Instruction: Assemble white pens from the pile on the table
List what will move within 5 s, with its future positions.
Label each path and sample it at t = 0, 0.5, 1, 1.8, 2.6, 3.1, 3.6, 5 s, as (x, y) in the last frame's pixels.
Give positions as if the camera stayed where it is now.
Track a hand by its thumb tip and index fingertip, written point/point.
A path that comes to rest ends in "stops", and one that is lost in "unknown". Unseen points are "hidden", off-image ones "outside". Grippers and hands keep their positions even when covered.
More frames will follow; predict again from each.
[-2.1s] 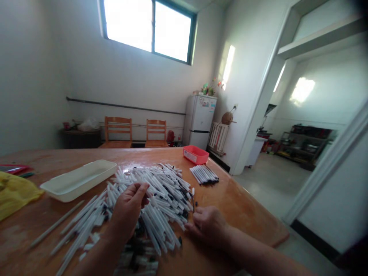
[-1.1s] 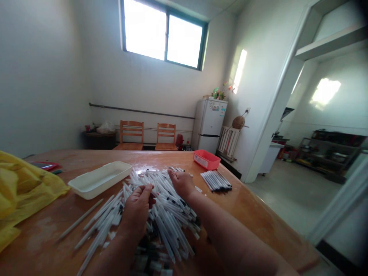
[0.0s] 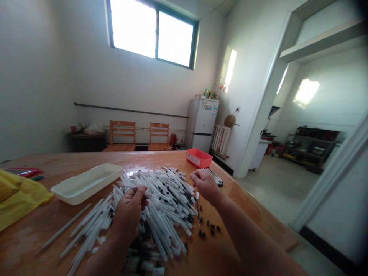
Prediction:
right hand: (192, 175)/(193, 182) (214, 236)/(209, 221) (211, 226)/(210, 223) (221, 227)/(217, 223) (212, 212)/(210, 210) (169, 186)/(167, 181) (205, 199)/(201, 198) (213, 218)/(210, 215)

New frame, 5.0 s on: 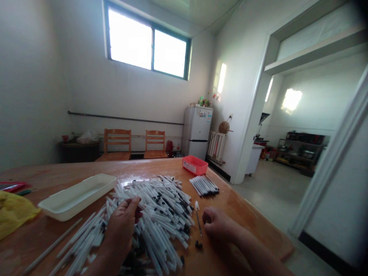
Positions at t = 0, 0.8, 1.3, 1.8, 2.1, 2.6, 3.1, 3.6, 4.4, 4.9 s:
white pen barrel: hidden hidden hidden hidden hidden hidden hidden hidden (164, 210) (175, 221)
thin black ink refill: (199, 223) (199, 223) (199, 223) (199, 223) (199, 223) (199, 223) (199, 223) (199, 226) (189, 187) (190, 185)
left hand: (141, 199)/(141, 202) (137, 197)/(138, 202) (141, 198)/(141, 204) (138, 198)/(139, 202) (137, 198)/(139, 202) (137, 197)/(137, 203) (139, 198)/(140, 203) (139, 198)/(140, 203) (168, 214)/(172, 217) (177, 229)/(181, 233)
right hand: (210, 227)/(206, 225) (160, 194)/(157, 194) (201, 234)/(200, 234) (200, 246)/(199, 248) (179, 218)/(180, 219) (168, 191)/(166, 192) (198, 211)/(199, 212) (201, 218)/(201, 218) (194, 185)/(196, 188) (191, 184)/(191, 186)

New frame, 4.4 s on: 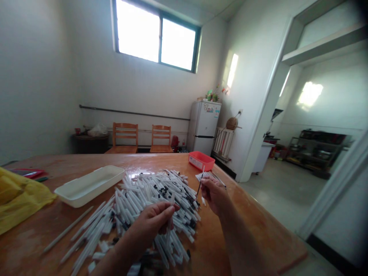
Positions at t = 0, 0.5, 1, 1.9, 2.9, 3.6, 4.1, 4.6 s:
white pen barrel: (172, 204) (182, 216) (180, 212) (168, 209) (156, 200) (159, 204) (160, 205) (164, 196)
left hand: (175, 208)/(180, 211) (184, 223)/(188, 228) (182, 218)/(186, 219) (172, 201)/(176, 200) (156, 193)/(158, 190) (160, 194)/(163, 192) (160, 194)/(163, 193) (166, 200)/(169, 191)
right hand: (202, 181)/(203, 184) (199, 179)/(199, 182) (192, 184)/(192, 188) (194, 199)/(194, 201) (202, 208)/(199, 203) (205, 205)/(202, 204) (203, 210)/(201, 207) (195, 192)/(197, 191)

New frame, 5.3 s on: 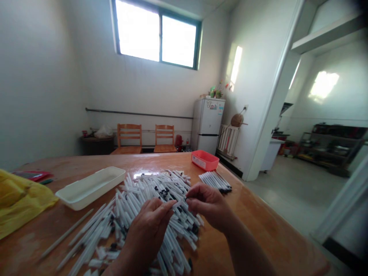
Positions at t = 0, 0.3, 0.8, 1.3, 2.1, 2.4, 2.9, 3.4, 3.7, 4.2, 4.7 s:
small black pen tip: (186, 199) (183, 200) (183, 201) (182, 204) (183, 207) (183, 202) (184, 204) stops
left hand: (172, 214)/(176, 203) (172, 214)/(177, 202) (171, 215)/(178, 203) (172, 215)/(178, 206) (173, 217)/(178, 215) (172, 214)/(177, 212) (172, 216)/(177, 213) (172, 216)/(177, 212) (173, 217)/(178, 213) stops
right hand: (188, 203)/(189, 199) (187, 205)/(187, 201) (187, 207)/(185, 201) (186, 207)/(185, 205) (185, 207)/(188, 209) (187, 201)/(185, 204) (186, 198)/(189, 213) (184, 201)/(191, 211) (186, 196)/(191, 213) (185, 199)/(193, 212) (184, 203)/(194, 212)

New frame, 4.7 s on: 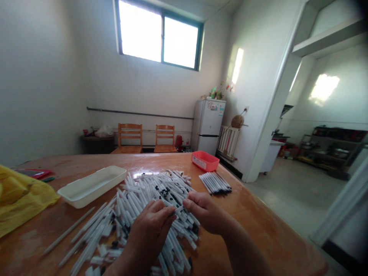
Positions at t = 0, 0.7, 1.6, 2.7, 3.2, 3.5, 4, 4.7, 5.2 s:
white pen barrel: (176, 209) (159, 200) (146, 193) (144, 196) (145, 195) (149, 199) (151, 198) (153, 200) (153, 202)
small black pen tip: (183, 205) (165, 193) hidden hidden hidden hidden (129, 192) (131, 194) (132, 199)
translucent pen cap: hidden hidden hidden (194, 197) (185, 198) (179, 202) (172, 207) stops
left hand: (173, 216)/(176, 214) (165, 205)/(166, 199) (151, 194)/(151, 191) (151, 193)/(149, 195) (151, 193)/(148, 197) (152, 194)/(148, 198) (152, 194)/(147, 196) (154, 195)/(151, 198) (157, 196)/(152, 200)
right hand: (185, 202)/(194, 212) (197, 195)/(202, 203) (200, 210)/(200, 210) (194, 195)/(191, 189) (187, 200)/(186, 194) (183, 202)/(182, 197) (174, 210)/(176, 204) (171, 207)/(169, 206) (172, 204)/(170, 207)

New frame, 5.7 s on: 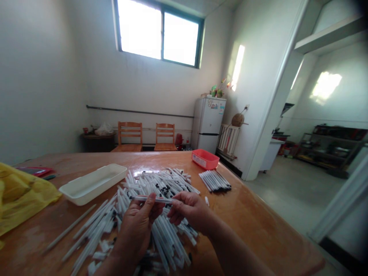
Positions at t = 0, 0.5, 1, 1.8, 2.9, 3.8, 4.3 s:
white pen barrel: (153, 200) (152, 201) (153, 200) (168, 199) (207, 185) (205, 184) (204, 183)
left hand: (158, 195)/(152, 200) (157, 198)/(152, 201) (157, 198)/(152, 200) (160, 204)/(167, 191) (96, 235)/(129, 205) unknown
right hand: (172, 202)/(171, 207) (171, 201)/(170, 206) (171, 201)/(169, 205) (174, 198)/(173, 210) (210, 187)/(214, 191) (212, 184)/(215, 187) (208, 181)/(210, 185)

